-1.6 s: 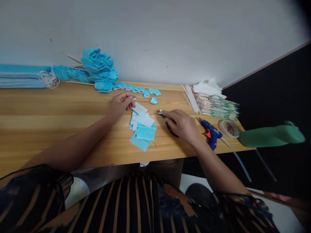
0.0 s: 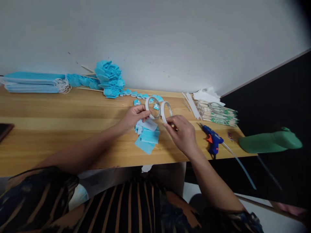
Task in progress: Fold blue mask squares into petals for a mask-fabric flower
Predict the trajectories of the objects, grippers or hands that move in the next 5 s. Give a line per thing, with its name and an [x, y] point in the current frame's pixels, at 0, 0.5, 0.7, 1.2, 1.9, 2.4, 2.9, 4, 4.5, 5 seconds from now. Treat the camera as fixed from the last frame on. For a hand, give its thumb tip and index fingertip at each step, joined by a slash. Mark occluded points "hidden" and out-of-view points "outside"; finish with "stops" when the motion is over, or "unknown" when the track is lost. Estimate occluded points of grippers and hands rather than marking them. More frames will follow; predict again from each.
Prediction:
white tape roll: [153, 107] [158, 112] [164, 123] [168, 125] [228, 133] stops
white tape roll: [166, 113] [169, 137] [170, 137] [172, 137] [172, 137] [172, 137] [181, 109] [146, 96] [145, 99] [152, 104]
left hand: [153, 112]/[149, 115] [152, 113]/[150, 117] [155, 126]/[152, 127] [155, 127]/[157, 128] [152, 115]/[155, 118] [148, 108]/[148, 113] [145, 107]/[148, 111] [136, 94]/[139, 96] [134, 93]/[141, 98] [142, 104]/[146, 108]
right hand: [164, 124]/[163, 125] [166, 131]/[163, 123] [162, 131]/[156, 132] [166, 135]/[165, 134] [228, 138]/[228, 139] [182, 141]/[181, 139] [177, 117]/[173, 119] [151, 104]/[150, 98] [153, 104]/[150, 105] [162, 94]/[156, 100]

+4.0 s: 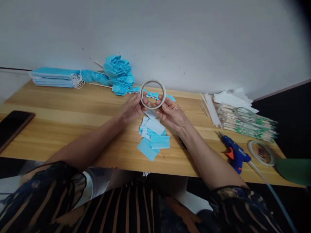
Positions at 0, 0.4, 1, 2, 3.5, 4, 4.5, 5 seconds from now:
white tape roll: [153, 95] [151, 99] [158, 104] [156, 106] [158, 105] [158, 109] [157, 111] [157, 104]
left hand: [143, 92]/[146, 94] [141, 91]/[149, 97] [147, 104]/[152, 108] [149, 107]/[150, 112] [149, 105]/[154, 102] [153, 110]/[156, 112] [153, 109]/[154, 112] [147, 102]/[151, 108]
right hand: [158, 104]/[158, 97] [159, 105]/[156, 106] [172, 94]/[165, 101] [170, 98]/[164, 104] [172, 95]/[167, 105] [169, 99]/[164, 106] [162, 103]/[159, 108] [172, 99]/[168, 108]

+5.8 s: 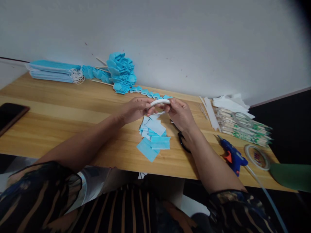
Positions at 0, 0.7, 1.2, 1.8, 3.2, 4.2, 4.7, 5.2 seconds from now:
white tape roll: [160, 106] [155, 97] [161, 106] [161, 108] [161, 109] [184, 106] [191, 118] [191, 117]
left hand: [153, 106]/[157, 109] [150, 91]/[153, 95] [156, 105]/[156, 111] [157, 106]/[155, 113] [156, 104]/[153, 114] [147, 87]/[152, 93] [140, 82]/[146, 93] [147, 88]/[150, 101]
right hand: [172, 100]/[167, 110] [154, 110]/[152, 110] [170, 99]/[164, 105] [168, 101]/[164, 107] [167, 103]/[163, 109] [187, 111]/[185, 110] [192, 126]/[189, 122] [186, 136]/[184, 129]

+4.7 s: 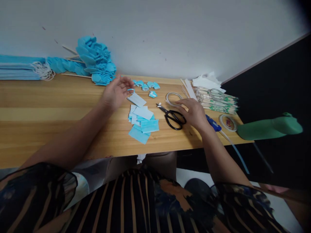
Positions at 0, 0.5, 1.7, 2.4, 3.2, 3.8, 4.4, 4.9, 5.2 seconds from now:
pale blue mask square: [137, 100] [137, 100] [133, 92] [133, 87] [135, 89] [137, 91] stops
left hand: [119, 69]/[128, 81] [128, 74]/[133, 88] [136, 91]/[135, 89] [135, 84]/[137, 83] [136, 86]/[138, 86] [138, 91]/[139, 89] [141, 92]/[142, 90] [141, 95]/[140, 88] [142, 96]/[141, 87]
right hand: [176, 107]/[173, 104] [173, 116]/[170, 111] [139, 86]/[134, 81] [139, 93]/[138, 92] [144, 96]/[141, 94] [143, 94]/[145, 97] [143, 94]/[146, 97] [151, 83]/[147, 88] [139, 100]/[140, 85]

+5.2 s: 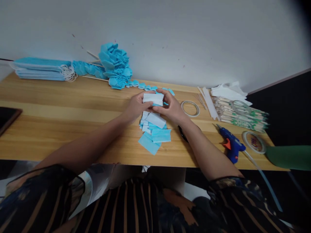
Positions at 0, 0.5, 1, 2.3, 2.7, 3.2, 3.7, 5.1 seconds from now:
left hand: [156, 103]/[155, 94] [158, 105]/[157, 92] [154, 100]/[154, 92] [155, 97]/[155, 99] stops
right hand: [152, 107]/[155, 92] [157, 99]/[158, 87] [158, 98]/[159, 88] [164, 92]/[163, 96] [156, 102]/[156, 99] [156, 102]/[158, 100] [156, 102]/[158, 101] [156, 103]/[155, 104]

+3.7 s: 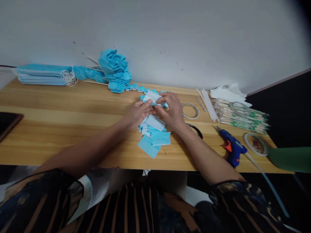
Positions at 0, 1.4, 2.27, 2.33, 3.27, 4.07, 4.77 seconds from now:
left hand: [154, 99]/[154, 102] [154, 98]/[153, 103] [154, 103]/[153, 106] [154, 103]/[152, 106] [154, 100]/[151, 103] [150, 94]/[151, 99] [154, 104]/[152, 111]

